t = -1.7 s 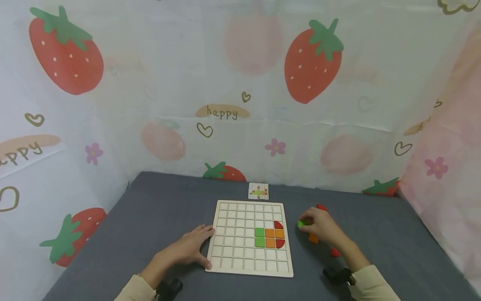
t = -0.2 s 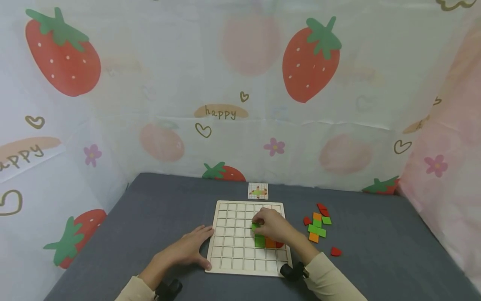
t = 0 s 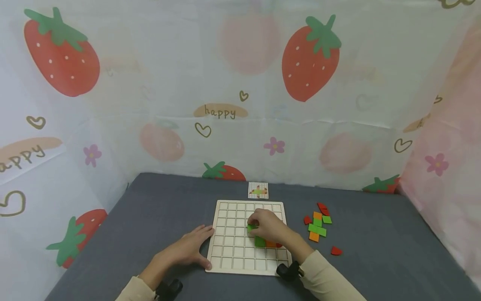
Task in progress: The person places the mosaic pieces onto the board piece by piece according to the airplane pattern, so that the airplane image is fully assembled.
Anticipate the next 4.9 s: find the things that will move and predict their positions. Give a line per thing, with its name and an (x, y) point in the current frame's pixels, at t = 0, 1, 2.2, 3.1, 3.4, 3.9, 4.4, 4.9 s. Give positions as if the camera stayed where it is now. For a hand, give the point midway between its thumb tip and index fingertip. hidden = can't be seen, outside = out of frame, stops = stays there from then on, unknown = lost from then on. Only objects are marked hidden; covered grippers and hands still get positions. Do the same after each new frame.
green square mosaic tile: (322, 232) (322, 232) hidden (320, 231) (320, 231) (320, 231) (315, 232) (302, 235)
right hand: (245, 224) (245, 225) (294, 217) (310, 227) (310, 227) (311, 227) (305, 227) (293, 230)

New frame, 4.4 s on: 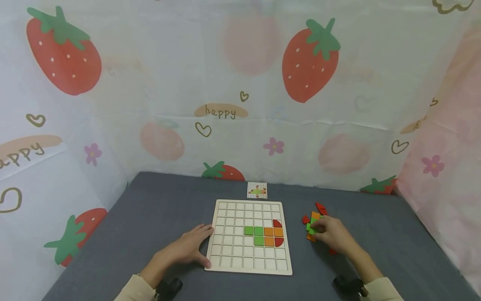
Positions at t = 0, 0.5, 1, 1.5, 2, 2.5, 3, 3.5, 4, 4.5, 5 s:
green square mosaic tile: (313, 232) (300, 234) (283, 233) (267, 234) (254, 236) (249, 239) stops
right hand: (303, 227) (292, 229) (276, 228) (261, 229) (248, 231) (243, 234) (243, 235) (245, 232) (262, 221) (283, 213) (300, 211)

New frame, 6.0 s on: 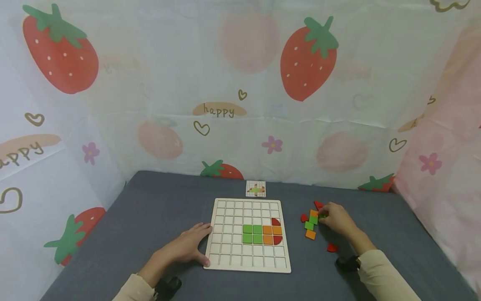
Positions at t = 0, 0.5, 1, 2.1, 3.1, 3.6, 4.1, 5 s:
green square mosaic tile: (323, 216) (324, 216) (322, 219) (291, 216) (255, 219) (244, 222) (238, 224) (237, 226)
right hand: (310, 214) (312, 216) (311, 215) (283, 211) (248, 216) (238, 219) (232, 222) (232, 223)

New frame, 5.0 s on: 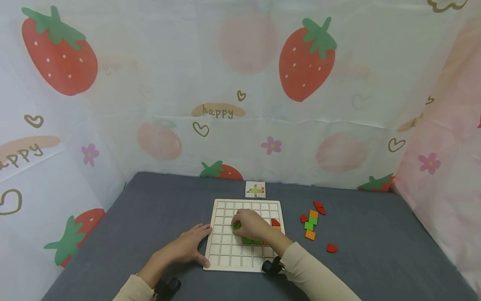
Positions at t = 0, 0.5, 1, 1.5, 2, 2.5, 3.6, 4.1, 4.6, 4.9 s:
green square mosaic tile: (313, 221) (313, 221) (313, 221) (312, 220) (312, 220) (312, 220) (315, 222) (312, 221) (293, 223) (281, 225)
right hand: (231, 224) (232, 223) (245, 214) (275, 212) (295, 214) (300, 216) (305, 219) (303, 218) (285, 220) (274, 222)

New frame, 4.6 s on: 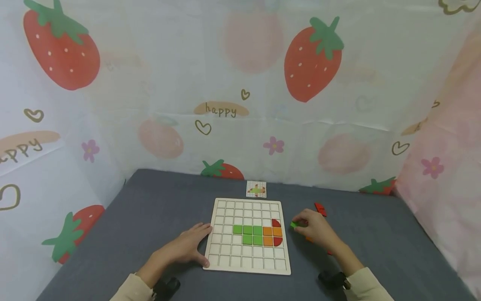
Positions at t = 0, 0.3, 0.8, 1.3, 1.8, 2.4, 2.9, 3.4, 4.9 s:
green square mosaic tile: (294, 225) (282, 227) (261, 230) (245, 233) (238, 236) stops
right hand: (286, 221) (275, 224) (256, 225) (241, 227) (234, 232) (233, 234) (233, 235) (238, 231) (295, 221)

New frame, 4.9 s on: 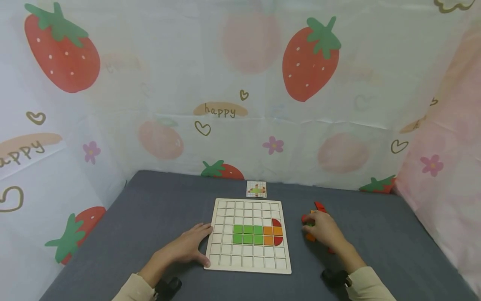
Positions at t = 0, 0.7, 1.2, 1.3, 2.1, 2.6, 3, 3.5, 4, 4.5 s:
green square mosaic tile: hidden (309, 224) (310, 224) (309, 224) (301, 224) (286, 225) (271, 225) (253, 228) (238, 231) (230, 232)
right hand: (296, 220) (298, 222) (298, 223) (298, 222) (291, 220) (277, 220) (262, 221) (246, 223) (233, 226) (225, 229)

